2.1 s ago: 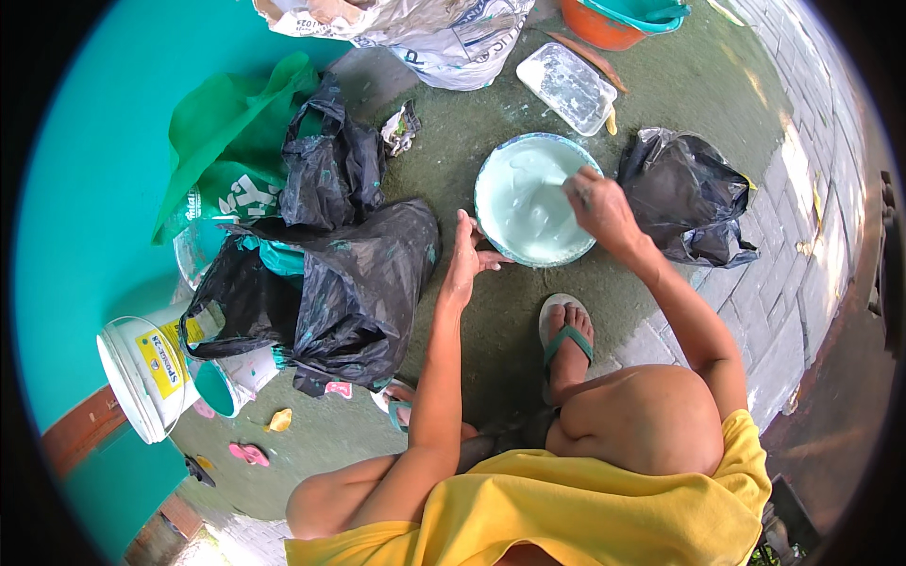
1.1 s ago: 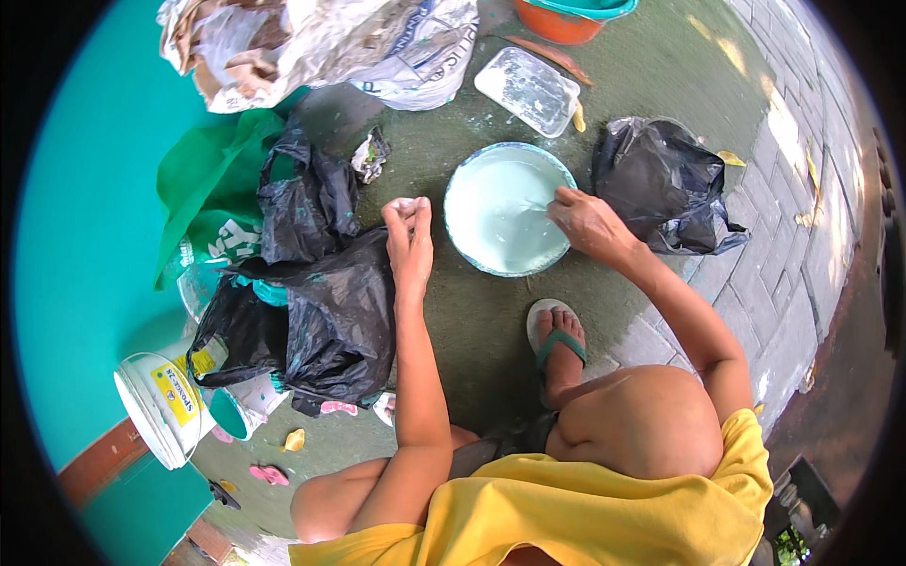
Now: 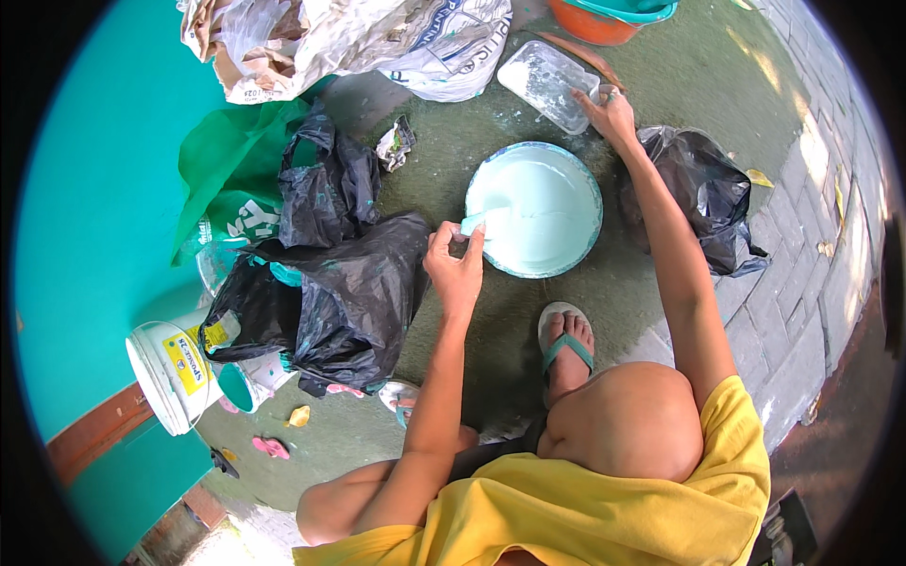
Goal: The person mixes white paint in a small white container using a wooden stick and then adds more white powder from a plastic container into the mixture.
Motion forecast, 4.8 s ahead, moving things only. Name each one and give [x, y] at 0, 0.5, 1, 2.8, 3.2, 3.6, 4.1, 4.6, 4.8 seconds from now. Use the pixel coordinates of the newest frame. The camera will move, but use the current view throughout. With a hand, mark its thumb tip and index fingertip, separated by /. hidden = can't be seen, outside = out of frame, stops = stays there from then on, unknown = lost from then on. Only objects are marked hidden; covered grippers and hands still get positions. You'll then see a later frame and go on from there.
clear rectangular plastic container: [549, 86] [552, 84] [607, 157] [622, 177] [567, 205] [632, 88] hidden hidden hidden
left hand: [480, 227]/[466, 238] [472, 228]/[469, 245] [471, 224]/[462, 241] [470, 222]/[462, 241] [465, 222]/[457, 243] [483, 218]/[471, 230] [493, 213]/[482, 222] [484, 216]/[471, 229] [489, 217]/[476, 234]
right hand: [570, 96]/[603, 89] [582, 80]/[591, 80] [653, 125]/[656, 117] [675, 149]/[679, 132] [627, 226]/[615, 192] [694, 75]/[690, 62] unknown

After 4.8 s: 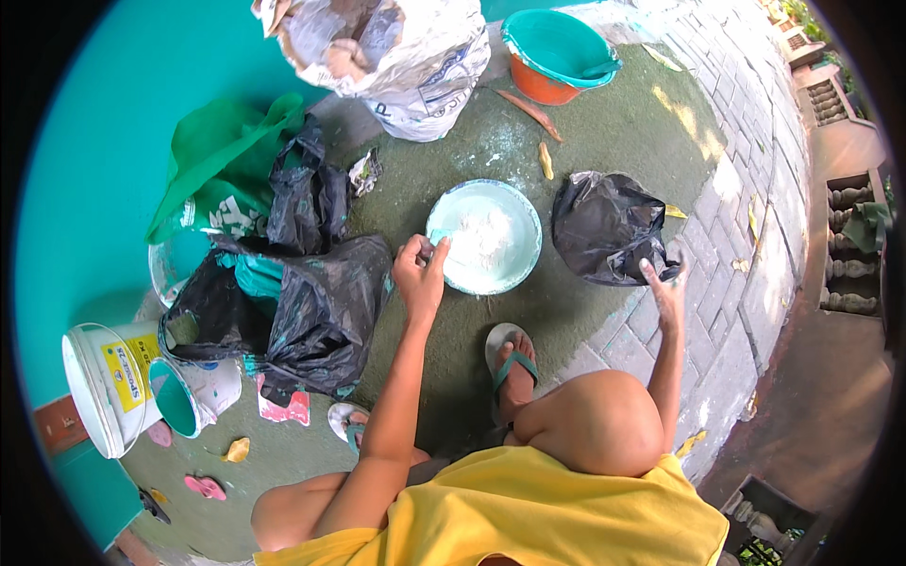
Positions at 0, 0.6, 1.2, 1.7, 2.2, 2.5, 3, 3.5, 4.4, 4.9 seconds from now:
paint-covered stirring spatula: [440, 238] [449, 240] [451, 242] [482, 254] [514, 190] [494, 197] [487, 232] [481, 258] [485, 230] [481, 239]
small black plastic bag: [610, 228] [609, 183] [486, 129] stops
left hand: [442, 240]/[429, 256] [460, 239]/[443, 249] [462, 241]/[448, 247] [487, 263]/[480, 256] [402, 257]/[417, 257] [405, 260]/[427, 261] [412, 256]/[433, 255] stops
right hand: [639, 257]/[676, 241] [641, 108]/[638, 120] [529, 77]/[557, 47] [505, 261]/[501, 255] [521, 195]/[516, 186] [499, 200]/[497, 192] [496, 234]/[495, 224] [499, 254]/[491, 251] [489, 236]/[484, 232] [494, 241]/[489, 236]

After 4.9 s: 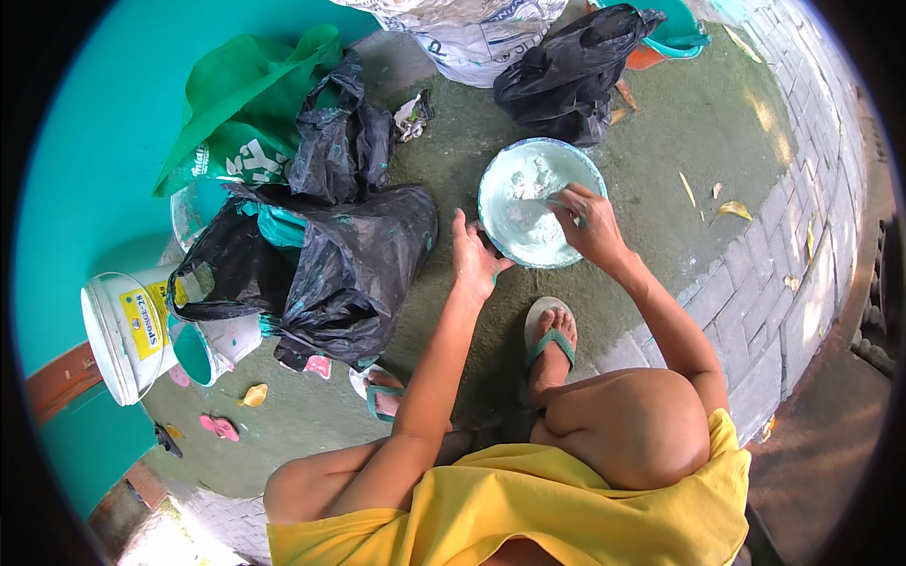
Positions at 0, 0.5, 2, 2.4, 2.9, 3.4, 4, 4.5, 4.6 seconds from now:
paint-covered stirring spatula: [546, 205] [544, 200] [566, 209] [562, 216] [569, 179] [558, 175] [560, 202] [554, 178] [530, 203]
right hand: [561, 210]/[556, 203] [550, 204]/[543, 197] [569, 213]/[569, 205] [570, 216]/[568, 210] [576, 198]/[573, 193] [565, 191]/[558, 183] [565, 208]/[562, 203] [559, 194]/[553, 187] [548, 209]/[543, 205]

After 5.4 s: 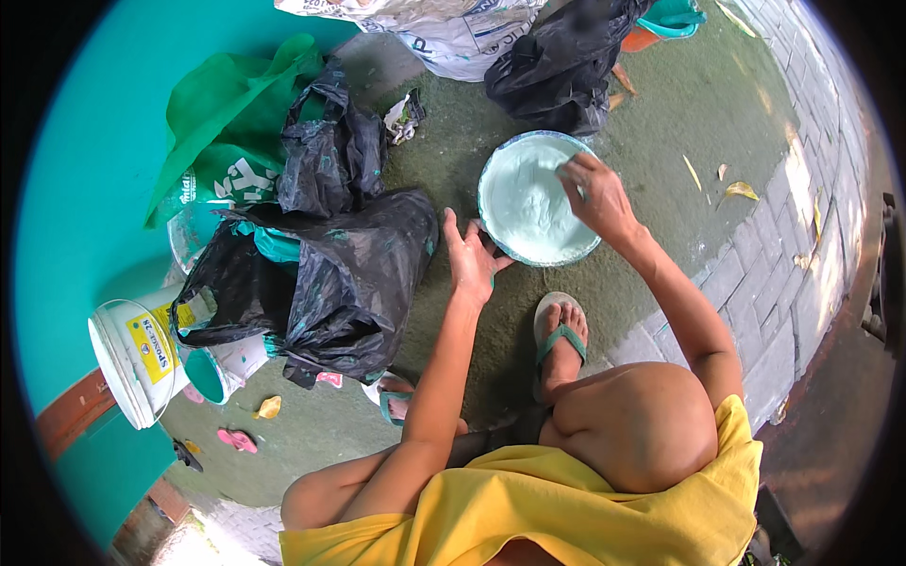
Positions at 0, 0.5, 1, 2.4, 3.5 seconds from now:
paint-covered stirring spatula: [558, 171] [556, 169] [560, 172] [542, 182] [541, 184]
right hand: [561, 184]/[556, 177] [558, 190]/[556, 185] [558, 176]/[557, 170] [546, 183]/[544, 177] [544, 203]/[540, 194]

